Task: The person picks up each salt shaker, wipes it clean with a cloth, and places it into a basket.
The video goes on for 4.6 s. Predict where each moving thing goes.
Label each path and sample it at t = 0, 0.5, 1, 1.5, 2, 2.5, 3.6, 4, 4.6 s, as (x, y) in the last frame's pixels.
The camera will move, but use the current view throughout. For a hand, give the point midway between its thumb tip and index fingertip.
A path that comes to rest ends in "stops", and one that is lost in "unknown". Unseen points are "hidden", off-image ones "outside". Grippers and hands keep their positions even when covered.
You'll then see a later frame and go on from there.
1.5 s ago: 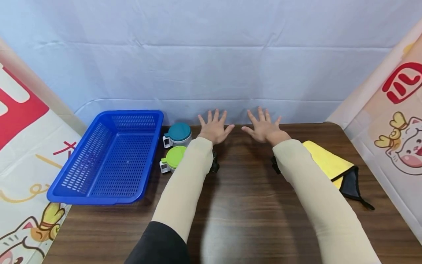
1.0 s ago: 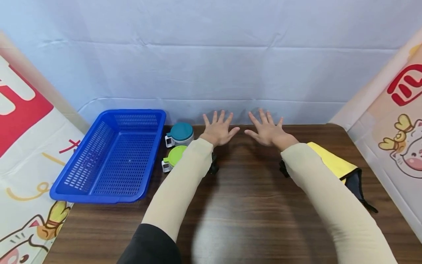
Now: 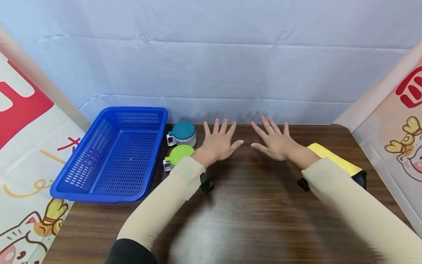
yellow cloth with black trim: (339, 163) (339, 163) (339, 163) (339, 163) (339, 163) (339, 163) (339, 163) (339, 163) (317, 169)
right hand: (257, 133) (263, 140) (274, 144) (294, 142) (312, 145) (323, 149) (326, 155) (328, 155) (332, 151)

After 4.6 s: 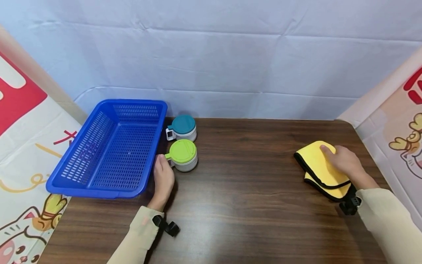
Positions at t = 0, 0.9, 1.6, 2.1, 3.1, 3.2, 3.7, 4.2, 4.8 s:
salt shaker with green lid: (183, 155) (184, 156) (185, 154) (189, 151) (214, 138) (216, 137) (225, 134) (235, 133) (242, 133)
yellow cloth with black trim: (325, 170) (324, 167) (321, 162) (313, 156) hidden (291, 144) (283, 148) (273, 162) (254, 170)
left hand: (170, 159) (170, 159) (171, 159) (175, 154) (198, 141) (200, 140) (210, 137) (218, 136) (225, 137)
right hand: (335, 147) (335, 143) (334, 139) (327, 139) (311, 134) (310, 134) (299, 139) (281, 150) (261, 156)

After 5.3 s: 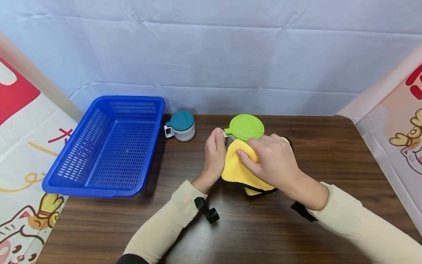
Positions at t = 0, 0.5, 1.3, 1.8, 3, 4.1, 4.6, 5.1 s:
salt shaker with green lid: (246, 132) (249, 132) (248, 132) (246, 134) (241, 142) stops
yellow cloth with black trim: (247, 168) (244, 167) (243, 166) (246, 166) (266, 161) (269, 151) (271, 147) (278, 146)
right hand: (253, 153) (251, 150) (251, 150) (254, 153) (269, 146) (270, 132) (275, 129) (283, 128)

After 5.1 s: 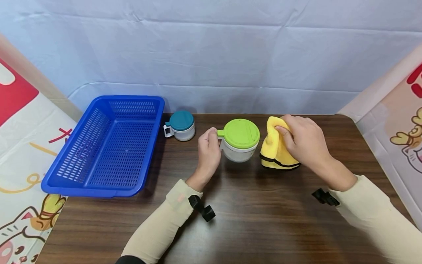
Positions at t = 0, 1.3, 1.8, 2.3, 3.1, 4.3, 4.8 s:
salt shaker with green lid: (240, 139) (244, 136) (246, 134) (247, 133) (247, 133) (241, 136) (240, 138)
yellow cloth with black trim: (278, 146) (248, 168) (236, 165) (233, 162) (235, 162) (248, 166) (255, 168)
right hand: (283, 128) (257, 156) (246, 154) (241, 150) (244, 149) (255, 154) (260, 154)

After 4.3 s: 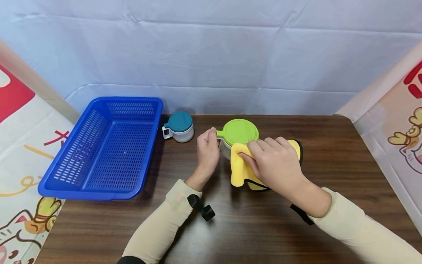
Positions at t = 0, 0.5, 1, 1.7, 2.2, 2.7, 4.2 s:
yellow cloth with black trim: (247, 167) (255, 169) (261, 166) (264, 161) (267, 156) (267, 151) (276, 155)
right hand: (255, 155) (260, 155) (261, 151) (264, 146) (268, 138) (270, 134) (284, 142)

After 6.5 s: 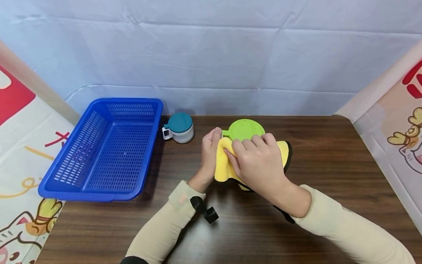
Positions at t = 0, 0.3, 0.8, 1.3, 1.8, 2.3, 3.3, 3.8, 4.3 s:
salt shaker with green lid: (246, 135) (247, 134) (246, 136) (242, 138) (240, 139) (239, 141) (236, 143) stops
yellow cloth with black trim: (233, 164) (233, 163) (234, 164) (239, 167) (248, 169) (256, 166) (265, 156) (273, 148) (273, 147)
right hand: (241, 152) (242, 151) (244, 153) (248, 155) (256, 156) (260, 153) (268, 139) (275, 130) (273, 131)

